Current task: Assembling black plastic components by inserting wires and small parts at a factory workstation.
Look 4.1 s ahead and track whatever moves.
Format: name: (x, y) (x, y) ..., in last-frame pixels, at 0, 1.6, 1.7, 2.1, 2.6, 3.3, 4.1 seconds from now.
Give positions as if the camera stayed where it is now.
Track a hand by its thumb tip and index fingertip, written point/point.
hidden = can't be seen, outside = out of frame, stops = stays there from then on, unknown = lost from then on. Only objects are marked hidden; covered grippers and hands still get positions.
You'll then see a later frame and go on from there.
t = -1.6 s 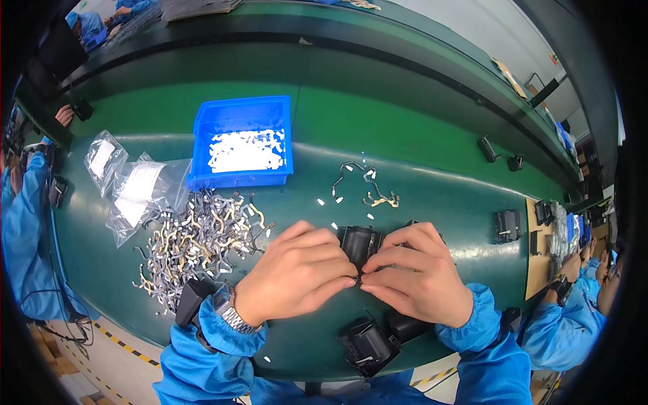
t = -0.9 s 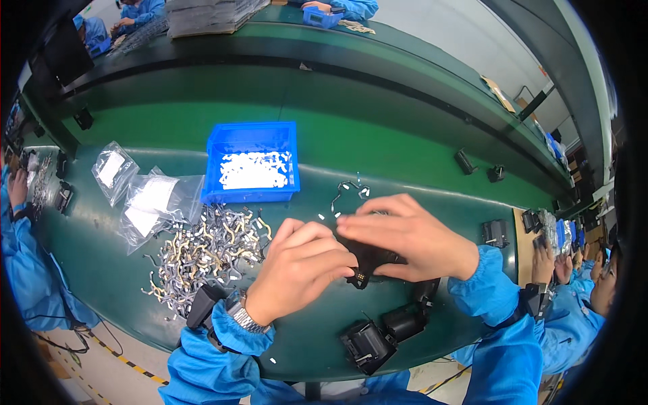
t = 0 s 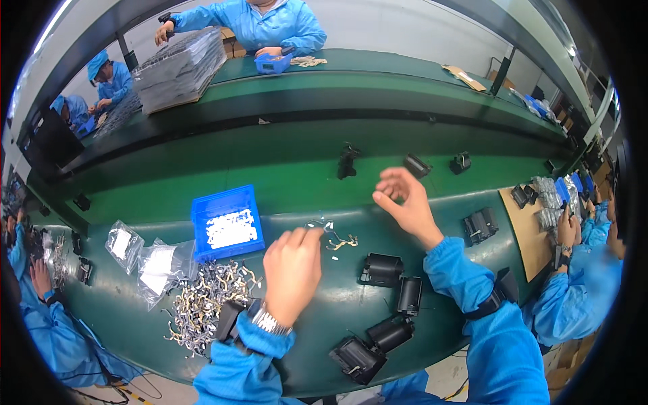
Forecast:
thin flex cable: hidden (348, 241) (347, 241) (350, 240) (359, 219) (379, 205) (378, 210)
left hand: (315, 244)/(320, 232) (347, 249)/(345, 243) (348, 250)/(346, 245) (347, 250)/(344, 246) (237, 220)/(238, 217) (366, 290)/(373, 254) (206, 152)/(211, 168)
right hand: (375, 193)/(387, 172) (352, 246)/(350, 247) (354, 246)/(351, 247) (354, 247)/(352, 246) (363, 229)/(366, 232) (392, 213)/(394, 218) (386, 216)/(391, 221)

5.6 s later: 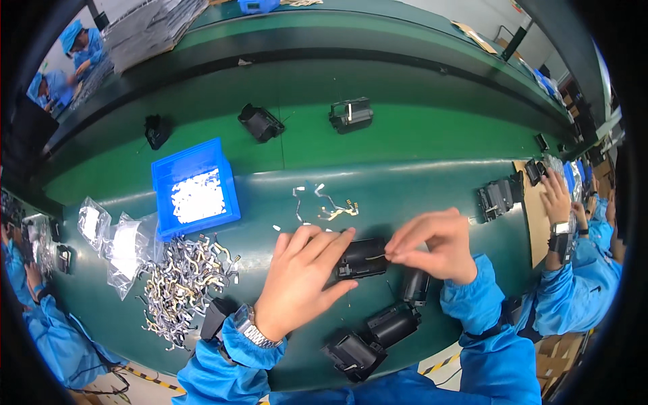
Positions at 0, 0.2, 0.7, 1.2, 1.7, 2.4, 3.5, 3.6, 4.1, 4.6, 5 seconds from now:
black plastic housing: (361, 258) (364, 261) (368, 262) (366, 262) (367, 257) (360, 252) (358, 266) (358, 267) (349, 268) (350, 250) (354, 248)
thin flex cable: (377, 256) (367, 278) (366, 286) (366, 280) (355, 278) hidden hidden hidden hidden hidden hidden
left hand: (351, 287)/(353, 232) (354, 290)/(355, 235) (354, 295)/(358, 238) (356, 292)/(359, 238) (352, 292)/(359, 237) (337, 281)/(340, 270) (333, 281)/(329, 279) (333, 281)/(329, 280) (329, 269)/(325, 270) (345, 290)/(346, 275) (349, 292)/(350, 278)
right hand: (391, 260)/(395, 253) (383, 286)/(387, 281) (384, 297)/(385, 292) (385, 294)/(382, 285) (374, 298)/(361, 285) (364, 294)/(357, 269) (368, 291)/(348, 256) (368, 292)/(347, 258) (367, 291)/(347, 258) (371, 291)/(358, 264) (370, 290)/(368, 279)

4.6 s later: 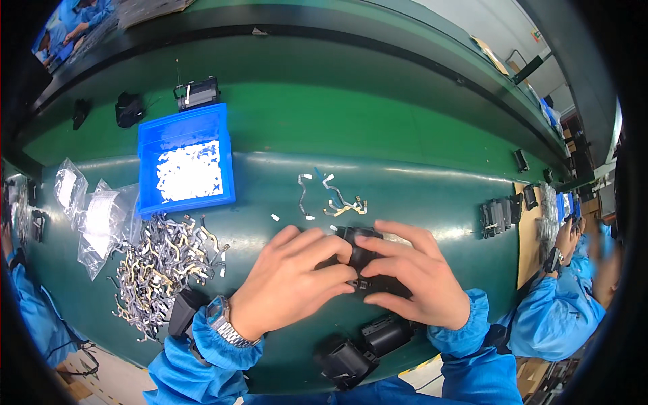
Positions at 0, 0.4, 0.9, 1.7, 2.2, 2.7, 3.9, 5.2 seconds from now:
black plastic housing: (362, 253) (366, 251) (361, 249) (398, 112) (385, 101) stops
black plastic housing: hidden hidden hidden (415, 291) (415, 291) (418, 289) (376, 277) (376, 277)
thin flex cable: (303, 195) (303, 195) (303, 195) (303, 195) (303, 195) (303, 195) hidden (383, 254)
left hand: (344, 292)/(348, 277) (347, 296)/(351, 281) (351, 288)/(351, 274) (331, 250)/(332, 236) (350, 295)/(346, 272) (356, 317)/(353, 295) (295, 189)/(298, 174) (361, 270)/(358, 257)
right hand: (371, 297)/(364, 268) (370, 295)/(371, 284) (370, 297)/(372, 285) (377, 127)/(396, 101) (413, 153)/(425, 112) (419, 287)/(404, 268) (402, 216)/(381, 203) (375, 272)/(378, 261)

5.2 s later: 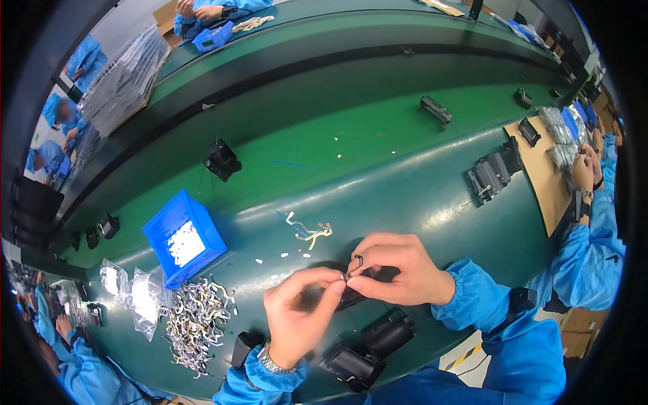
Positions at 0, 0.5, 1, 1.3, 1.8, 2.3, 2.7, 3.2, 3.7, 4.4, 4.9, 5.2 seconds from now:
thin flex cable: (353, 266) (343, 278) (366, 262) (351, 285) (348, 296) (349, 318) (353, 315) (353, 310) (347, 311) (340, 301) hidden hidden
left hand: (340, 285)/(333, 275) (337, 283)/(330, 279) (172, 257)/(170, 231) (344, 296)/(338, 280) (338, 293)/(335, 284) (338, 318)/(337, 273) (341, 321)/(341, 273) (343, 320)/(340, 272) (340, 320)/(341, 271) (331, 311)/(328, 303) (328, 301)/(325, 294) (327, 295)/(324, 291)
right hand: (350, 284)/(352, 273) (348, 284)/(349, 275) (359, 266)/(363, 263) (357, 281)/(360, 277) (357, 303)/(353, 290) (375, 326)/(366, 318) (387, 322)/(376, 311) (382, 315)/(371, 307) (380, 317)/(359, 313) (361, 316)/(348, 304) (361, 310)/(329, 276) (369, 301)/(329, 273)

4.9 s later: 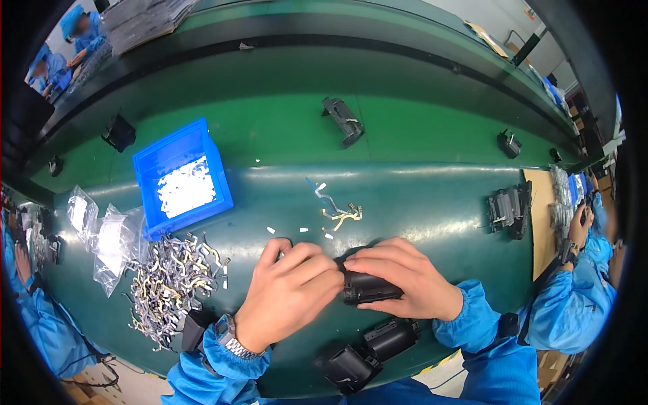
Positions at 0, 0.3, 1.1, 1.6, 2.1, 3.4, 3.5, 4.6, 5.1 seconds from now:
black plastic housing: (369, 283) (374, 281) (372, 276) (369, 262) (360, 261) (367, 267) (364, 267) (358, 95) (358, 95)
left hand: (333, 291)/(335, 282) (335, 284)/(337, 280) (347, 297)/(353, 281) (353, 302)/(358, 285) (354, 304)/(358, 287) (354, 299)/(359, 289) (353, 298)/(359, 287) (310, 197)/(319, 182) (306, 196)/(324, 188)
right hand: (364, 306)/(348, 264) (374, 299)/(351, 261) (382, 297)/(356, 259) (372, 299)/(374, 289) (374, 300)/(378, 291) (380, 298)/(377, 272) (383, 291)/(377, 263) (391, 205)/(412, 157) (379, 231)/(393, 178)

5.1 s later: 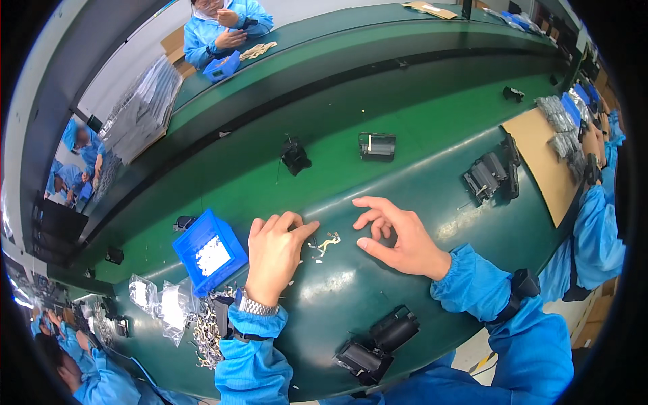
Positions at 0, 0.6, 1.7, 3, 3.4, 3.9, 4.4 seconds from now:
black plastic housing: (394, 329) (394, 329) (394, 329) (391, 328) (352, 283) (365, 289) (366, 290)
thin flex cable: hidden (364, 266) (362, 267) (373, 215) (370, 263) (358, 313) (362, 318)
left hand: (301, 236)/(314, 225) (348, 280)/(344, 275) (209, 261)/(205, 242) (393, 316)/(400, 306) (341, 302)/(319, 298) (354, 317)/(345, 280) (356, 316)/(347, 279)
right hand: (362, 245)/(355, 200) (350, 288)/(348, 274) (363, 276)/(365, 270) (387, 227)/(386, 214) (374, 267)/(379, 255) (382, 323)/(378, 318) (387, 323)/(384, 318)

